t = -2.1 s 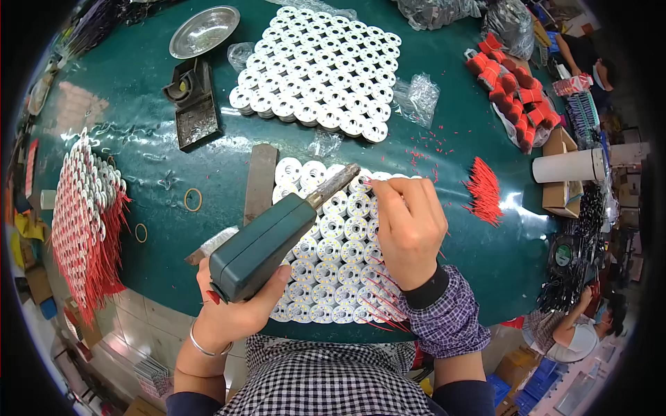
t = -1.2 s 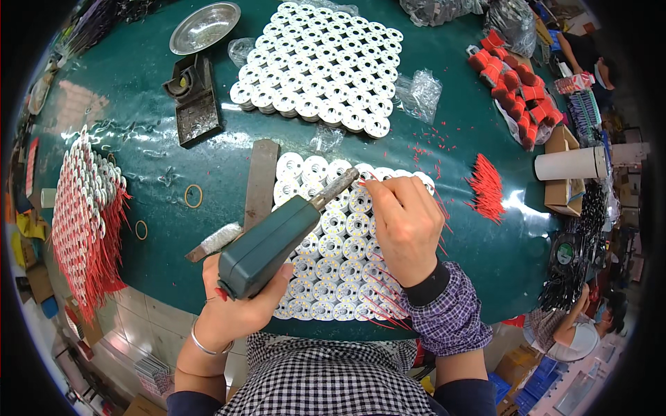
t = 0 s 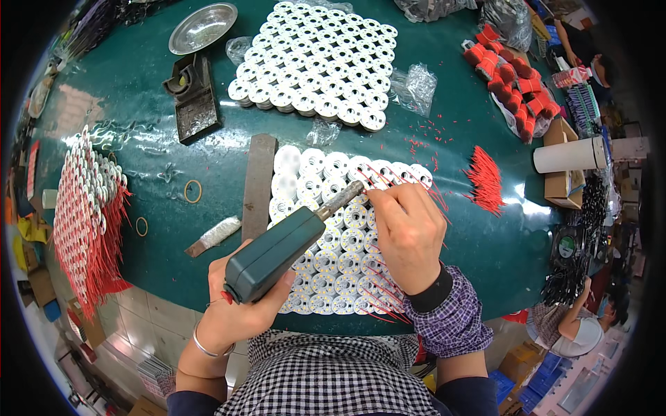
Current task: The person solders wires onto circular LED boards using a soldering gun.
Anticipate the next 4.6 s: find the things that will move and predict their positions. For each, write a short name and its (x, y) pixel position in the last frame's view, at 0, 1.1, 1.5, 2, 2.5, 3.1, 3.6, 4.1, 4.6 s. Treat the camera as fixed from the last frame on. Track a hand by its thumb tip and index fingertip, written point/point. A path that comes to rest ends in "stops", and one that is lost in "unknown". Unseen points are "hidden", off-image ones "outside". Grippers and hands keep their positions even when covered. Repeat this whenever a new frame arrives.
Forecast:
dark green soldering gun: (285, 244) (285, 245) (271, 248) (273, 251) (263, 256) (232, 238) (228, 235) (230, 233) (258, 243)
left hand: (290, 275)/(287, 255) (290, 274)/(288, 258) (280, 285)/(274, 264) (285, 286)/(280, 270) (277, 291)/(273, 273) (254, 274)/(237, 240) (246, 275)/(225, 238) (250, 271)/(228, 235) (270, 271)/(259, 251)
right hand: (384, 209)/(377, 195) (383, 208)/(377, 194) (384, 208)/(378, 196) (374, 208)/(372, 200) (373, 208)/(370, 197) (488, 166)/(488, 164) (479, 165)/(479, 162) (484, 163)/(483, 162) (481, 169)/(484, 167)

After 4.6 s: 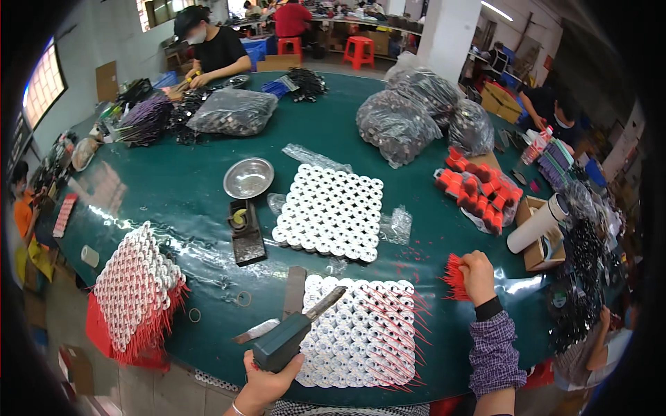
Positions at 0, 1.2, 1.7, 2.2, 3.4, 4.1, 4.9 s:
dark green soldering gun: (289, 335) (266, 334) (291, 344) (304, 349) (284, 348) (298, 353) (286, 360)
small bunch of red wires: (460, 264) (425, 282) (367, 317) (365, 317) (367, 326) (357, 321) (364, 332)
left hand: (297, 355)/(290, 340) (284, 363)/(271, 334) (302, 365)/(293, 346) (308, 366)/(305, 352) (294, 368)/(286, 350) (301, 369)/(299, 358) (292, 377)/(288, 362)
right hand: (460, 268)/(461, 266) (438, 289)/(434, 286) (380, 329)/(375, 316) (378, 328)/(374, 315) (383, 338)/(379, 322) (371, 333)/(367, 320) (378, 344)/(374, 330)

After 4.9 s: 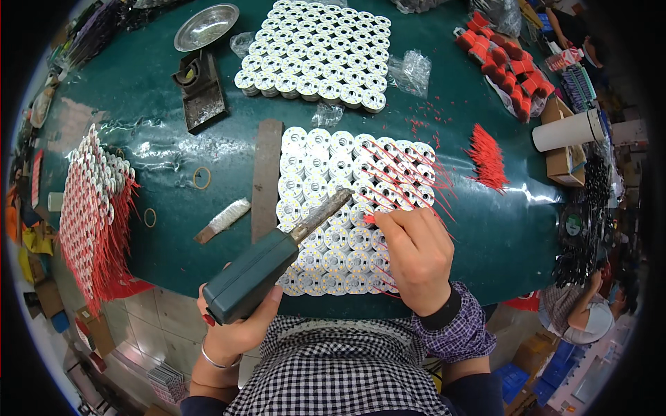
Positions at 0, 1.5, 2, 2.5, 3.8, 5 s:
dark green soldering gun: (263, 265) (266, 276) (274, 277) (252, 284) (281, 290) (274, 297)
small bunch of red wires: (370, 218) (361, 223) (359, 223) (358, 222) (367, 239) (358, 245)
left hand: (275, 289)/(266, 269) (275, 299)/(267, 279) (281, 299)/(277, 284) (268, 307)/(260, 288) (285, 310)/(282, 299) (277, 318)/(273, 305)
right hand: (390, 237)/(386, 216) (380, 241)/(376, 223) (376, 240)/(372, 222) (375, 238)/(374, 222) (382, 252)/(379, 241) (375, 259)/(373, 247)

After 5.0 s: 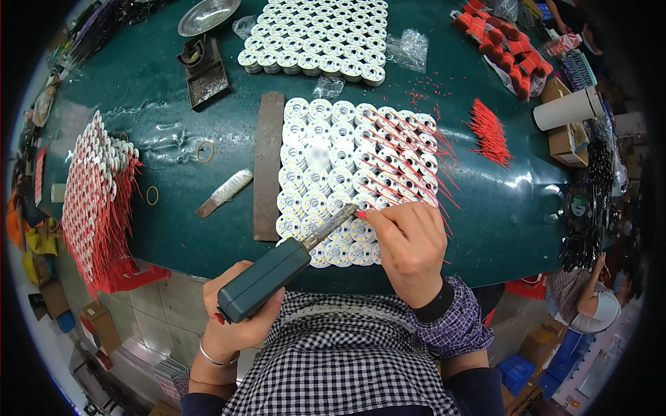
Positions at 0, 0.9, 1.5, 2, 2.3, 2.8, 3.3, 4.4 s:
dark green soldering gun: (276, 269) (268, 281) (280, 282) (265, 285) (260, 286) (274, 289) (269, 291) (280, 300)
small bunch of red wires: (362, 214) (369, 229) (370, 233) (369, 233) (367, 240) (363, 238) (362, 238) (370, 253)
left hand: (279, 292)/(275, 277) (276, 302)/(270, 281) (284, 303)/(281, 289) (274, 307)/(269, 291) (272, 308)/(266, 288) (276, 309)/(272, 295) (274, 311)/(271, 300) (281, 320)/(279, 303)
right hand: (379, 229)/(377, 215) (384, 244)/(381, 231) (386, 248)/(383, 234) (384, 247)/(383, 232) (384, 254)/(384, 237) (379, 255)/(376, 237) (377, 253)/(377, 237) (384, 268)/(381, 256)

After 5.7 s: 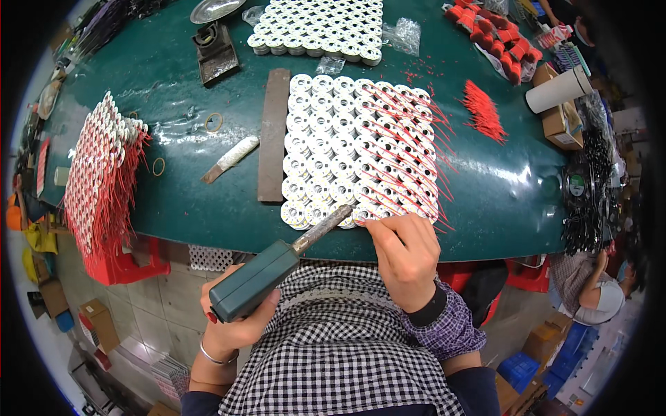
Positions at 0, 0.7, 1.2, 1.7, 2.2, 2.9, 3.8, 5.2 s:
dark green soldering gun: (267, 272) (276, 273) (247, 272) (252, 272) (263, 269) (245, 274) (256, 278) (254, 260)
small bunch of red wires: (363, 222) (362, 222) (376, 238) (351, 216) (352, 215) (355, 230) hidden (345, 195)
left hand: (274, 294)/(269, 275) (278, 294)/(275, 281) (260, 295)/(253, 274) (264, 293)/(257, 275) (269, 291)/(265, 277) (257, 297)/(249, 279) (261, 298)/(257, 285) (262, 282)/(256, 263)
right hand: (380, 239)/(375, 223) (379, 237)/(374, 222) (394, 253)/(389, 235) (365, 230)/(360, 217) (365, 229)/(362, 216) (370, 246)/(365, 232) unknown

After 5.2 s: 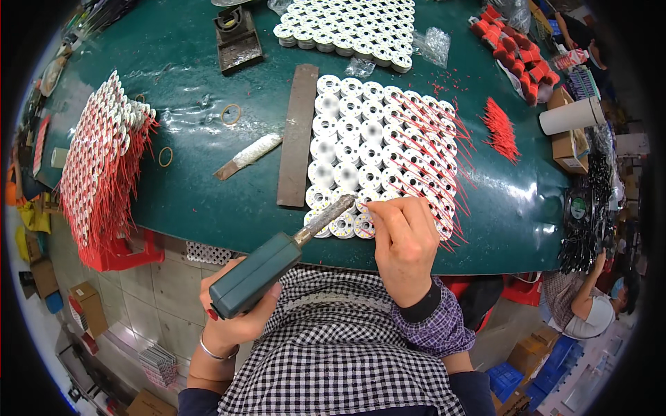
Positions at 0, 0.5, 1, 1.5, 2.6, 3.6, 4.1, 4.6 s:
dark green soldering gun: (267, 265) (272, 266) (252, 267) (270, 267) (55, 256) (195, 159) (194, 136) (206, 113)
small bunch of red wires: hidden hidden hidden hidden hidden (497, 118) (502, 119) (445, 90)
left hand: (274, 288)/(270, 268) (277, 287)/(275, 269) (274, 289)/(265, 271) (277, 287)/(274, 272) (72, 251)/(67, 217) (212, 205)/(200, 164) (213, 182)/(208, 146) (219, 154)/(220, 127)
right hand: (380, 216)/(377, 205) (378, 217)/(378, 208) (377, 219)/(378, 208) (377, 219)/(380, 210) (512, 132)/(513, 129) (500, 119)/(500, 115) (507, 120)/(505, 117) (465, 100)/(457, 91)

